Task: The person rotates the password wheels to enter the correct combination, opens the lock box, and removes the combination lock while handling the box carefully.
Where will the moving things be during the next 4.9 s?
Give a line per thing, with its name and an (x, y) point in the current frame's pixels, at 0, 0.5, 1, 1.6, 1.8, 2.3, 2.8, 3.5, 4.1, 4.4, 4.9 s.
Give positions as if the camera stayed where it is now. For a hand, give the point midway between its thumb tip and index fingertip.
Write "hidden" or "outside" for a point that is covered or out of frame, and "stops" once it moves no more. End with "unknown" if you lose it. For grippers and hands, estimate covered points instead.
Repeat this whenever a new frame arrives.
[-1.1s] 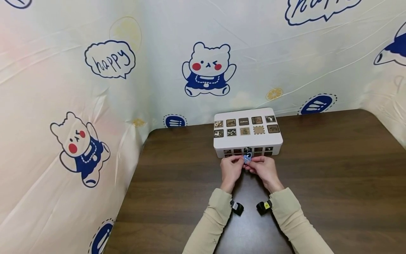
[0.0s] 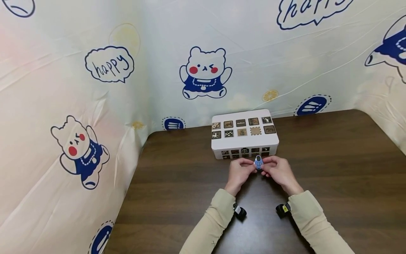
small blue combination padlock: (258, 164) (276, 164) (291, 167) (300, 170) (301, 170) (302, 169) (303, 169) (302, 170) (300, 171) hidden hidden
left hand: (250, 165) (268, 165) (284, 169) (293, 172) (294, 172) (297, 172) (297, 173) (292, 174) (242, 175) (203, 163) (191, 154)
right hand: (256, 164) (275, 165) (289, 168) (299, 173) (300, 173) (301, 173) (302, 172) (302, 171) (295, 165) (287, 160) (286, 145)

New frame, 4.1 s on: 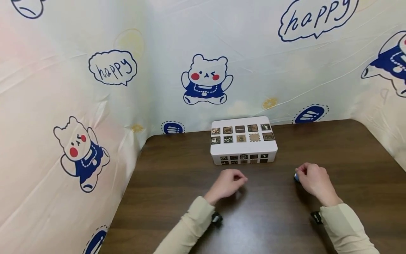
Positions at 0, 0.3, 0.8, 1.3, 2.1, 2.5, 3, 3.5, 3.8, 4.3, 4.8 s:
small blue combination padlock: (297, 177) hidden hidden hidden hidden hidden (297, 177) (293, 174) (269, 176) (248, 166) (243, 165)
left hand: (241, 180) (202, 167) (191, 158) unknown
right hand: (293, 172) (285, 166) (284, 151) (278, 154) (280, 154) (281, 155) (290, 160) (287, 174) (263, 178) (246, 165) (242, 164)

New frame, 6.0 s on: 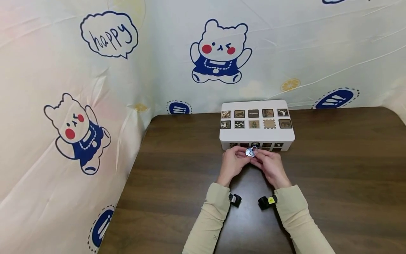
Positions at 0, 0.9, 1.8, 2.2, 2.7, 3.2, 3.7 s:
left hand: (244, 154) (247, 156) (249, 155) (251, 157) stops

